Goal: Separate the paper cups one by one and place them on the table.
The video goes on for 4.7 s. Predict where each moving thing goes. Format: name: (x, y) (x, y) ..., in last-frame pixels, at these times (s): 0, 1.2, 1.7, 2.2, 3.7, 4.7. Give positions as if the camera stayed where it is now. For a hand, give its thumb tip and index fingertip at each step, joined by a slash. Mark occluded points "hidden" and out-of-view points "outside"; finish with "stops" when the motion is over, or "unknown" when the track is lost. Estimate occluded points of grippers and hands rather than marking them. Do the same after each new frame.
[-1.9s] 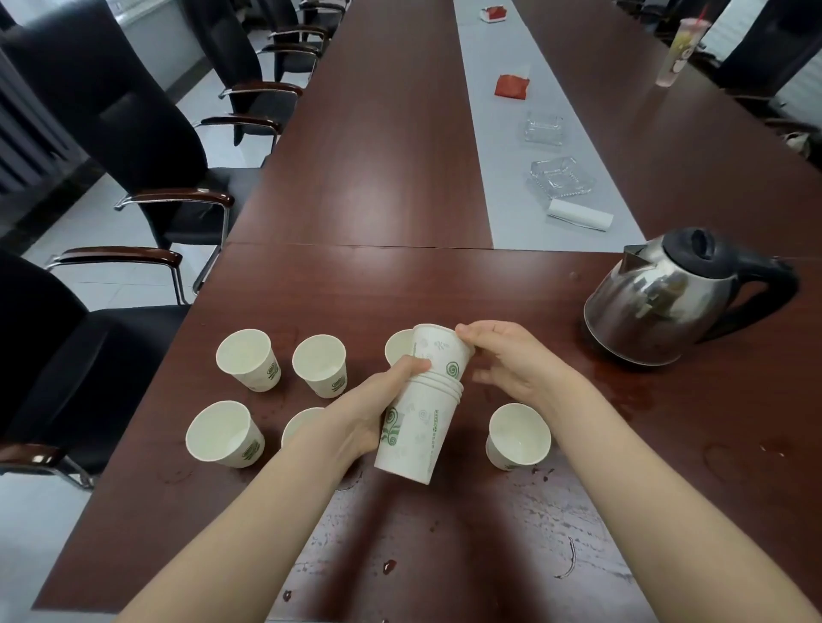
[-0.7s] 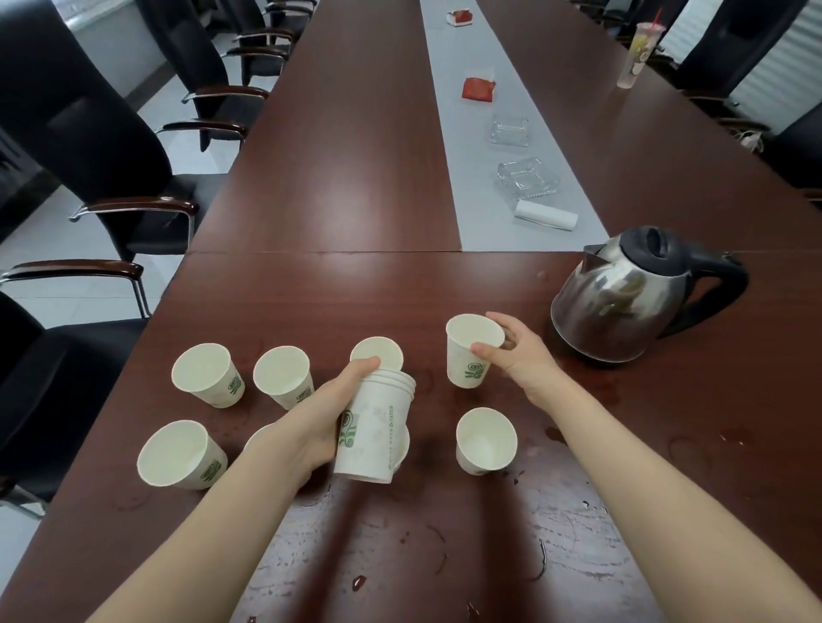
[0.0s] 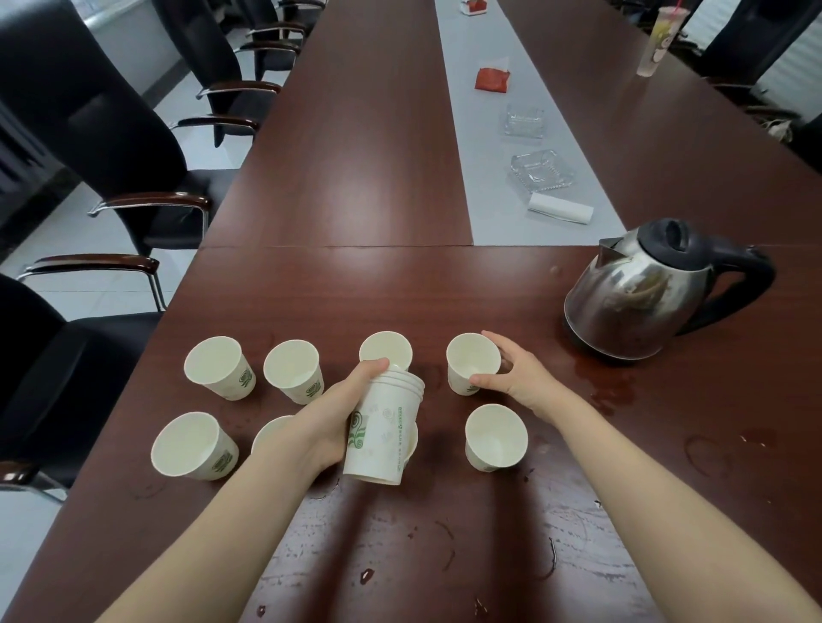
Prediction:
white paper cup with green logo: (381, 430) (393, 422) (396, 413) (401, 402) (369, 375) (367, 383)
left hand: (392, 364)/(407, 390) (409, 358)/(415, 390) (410, 358)/(418, 378) (414, 353)/(419, 369) (366, 320)/(390, 346) (365, 325)/(384, 348)
right hand: (468, 383)/(480, 334) (403, 363)/(405, 373) (407, 347)/(411, 362) (411, 335)/(420, 351) (444, 292)/(464, 264) (451, 316)/(477, 275)

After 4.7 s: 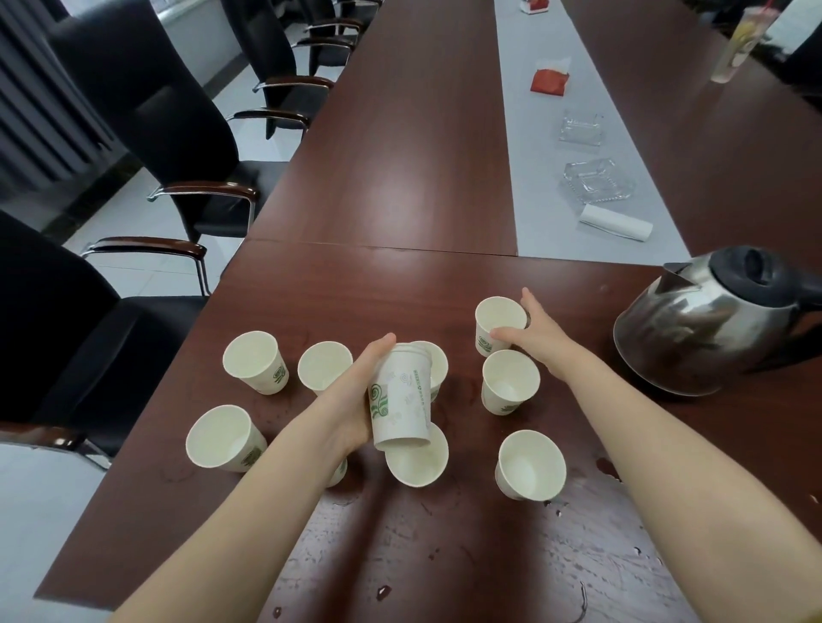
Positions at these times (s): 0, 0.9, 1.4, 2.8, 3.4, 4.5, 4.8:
white paper cup with green logo: hidden hidden hidden (449, 315) (405, 264) (418, 306) (422, 312)
white paper cup with green logo: (401, 397) (420, 403) (419, 391) (410, 378) (355, 330) (343, 289) (342, 297)
left hand: (403, 337)/(421, 362) (448, 379)/(447, 370) (446, 366)/(440, 374) (436, 378)/(422, 368) (349, 300)/(349, 295) (350, 290)/(327, 285) (351, 306)/(331, 295)
right hand: (491, 331)/(522, 289) (424, 350)/(430, 358) (424, 331)/(433, 344) (460, 289)/(462, 301) (428, 249)/(433, 252) (419, 305)/(419, 308) (413, 316)/(428, 285)

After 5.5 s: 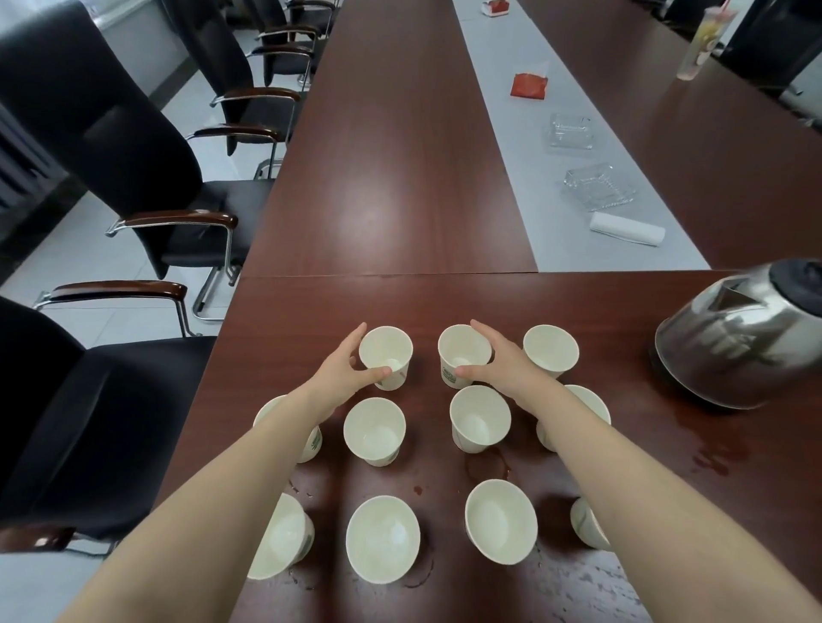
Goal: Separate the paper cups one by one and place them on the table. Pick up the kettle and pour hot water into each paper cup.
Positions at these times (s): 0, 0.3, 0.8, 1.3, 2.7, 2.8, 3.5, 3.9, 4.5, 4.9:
steel kettle with black handle: (742, 334) (742, 334) (742, 334) (742, 334) (733, 335) (736, 334) (738, 353) (745, 381) (781, 476) outside
left hand: (392, 370)/(364, 323) (387, 364)/(367, 321) (382, 365)/(358, 316) (391, 341)/(360, 289) outside outside (809, 319)/outside (821, 343)/outside outside outside
right hand: (453, 371)/(470, 320) (453, 372)/(464, 319) (451, 365)/(468, 313) (461, 349)/(491, 298) outside outside outside outside outside outside

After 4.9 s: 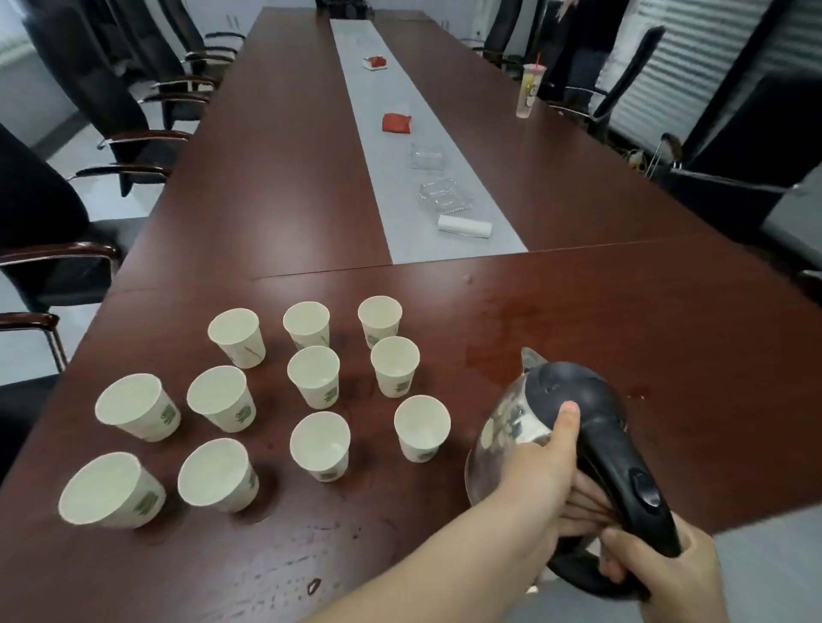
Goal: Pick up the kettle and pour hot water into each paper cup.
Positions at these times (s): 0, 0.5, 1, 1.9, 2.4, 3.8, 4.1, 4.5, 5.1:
steel kettle with black handle: (550, 460) (529, 509) (505, 520) (516, 532) (525, 539) (534, 531) (536, 530) (542, 534) (545, 536)
left hand: (573, 405)/(604, 486) (542, 450)/(608, 559) (498, 448)/(583, 557) (494, 439)/(582, 555) (493, 440)/(575, 543) (491, 433)/(571, 522) stops
right hand: (595, 540)/(613, 557) (585, 604)/outside (579, 608)/outside (573, 583)/(588, 600) (574, 570)/(599, 582) (570, 530)/(590, 546) (571, 528)/(587, 542) (573, 525)/(591, 543) (571, 521)/(595, 545)

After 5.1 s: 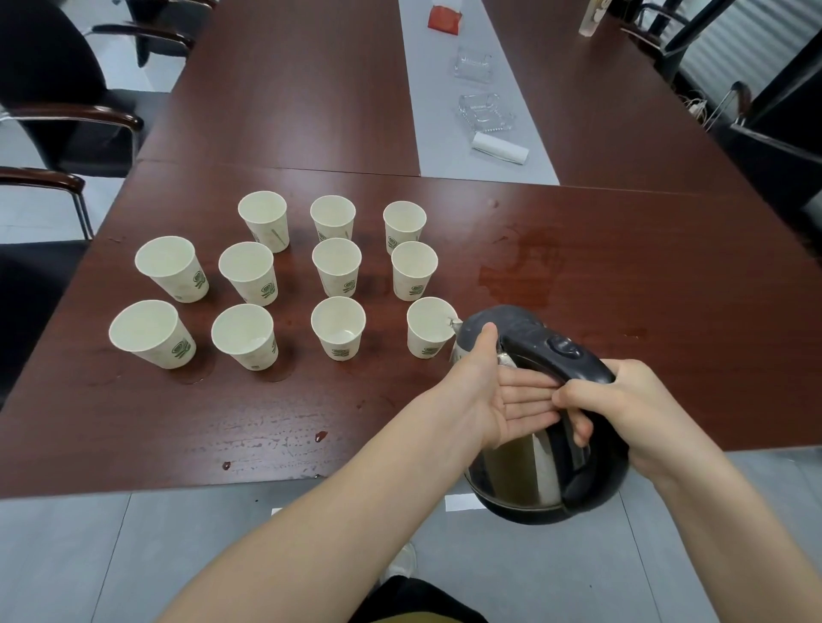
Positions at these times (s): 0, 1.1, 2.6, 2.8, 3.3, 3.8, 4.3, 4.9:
steel kettle with black handle: (528, 412) (503, 405) (318, 428) (322, 426) (336, 427) stops
left hand: (500, 324)/(558, 392) (496, 324)/(555, 413) (342, 336)/(367, 432) (344, 335)/(368, 426) (348, 333)/(370, 416) (346, 330)/(372, 408) (349, 329)/(360, 408) (352, 331)/(364, 407)
right hand: (555, 399)/(572, 412) (545, 435)/(565, 455) (346, 453)/(350, 477) (346, 446)/(358, 466) (373, 425)/(367, 447) (368, 415)/(365, 435) stops

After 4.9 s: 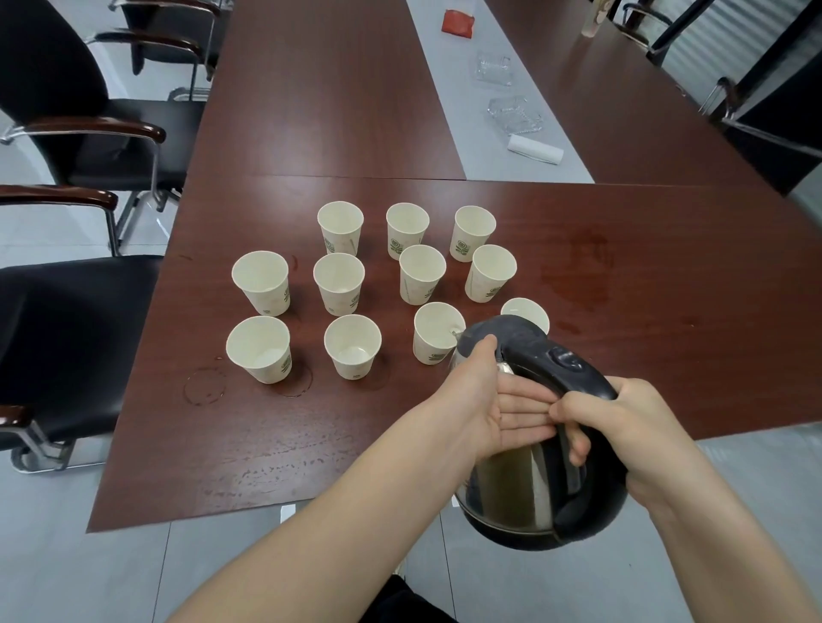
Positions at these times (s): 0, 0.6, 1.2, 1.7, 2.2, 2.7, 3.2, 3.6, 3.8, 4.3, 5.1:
steel kettle with black handle: (525, 429) (525, 427) (505, 401) (441, 416) (409, 438) (408, 439) (413, 442) (416, 440) (415, 439) stops
left hand: (501, 336)/(560, 408) (500, 334)/(560, 404) (501, 323)/(557, 406) (434, 328)/(495, 413) (394, 340)/(448, 418) (391, 343)/(442, 411) (397, 342)/(445, 410) (392, 342)/(440, 407) (392, 342)/(440, 406) (391, 343)/(440, 399) (392, 338)/(442, 399)
right hand: (551, 413)/(579, 433) (551, 410)/(580, 428) (544, 421)/(568, 445) (486, 437)/(508, 459) (439, 436)/(459, 455) (431, 418)/(452, 447) (427, 426)/(455, 444) (438, 414)/(455, 431) (437, 413)/(455, 428) (425, 414)/(446, 422) (437, 408)/(449, 424)

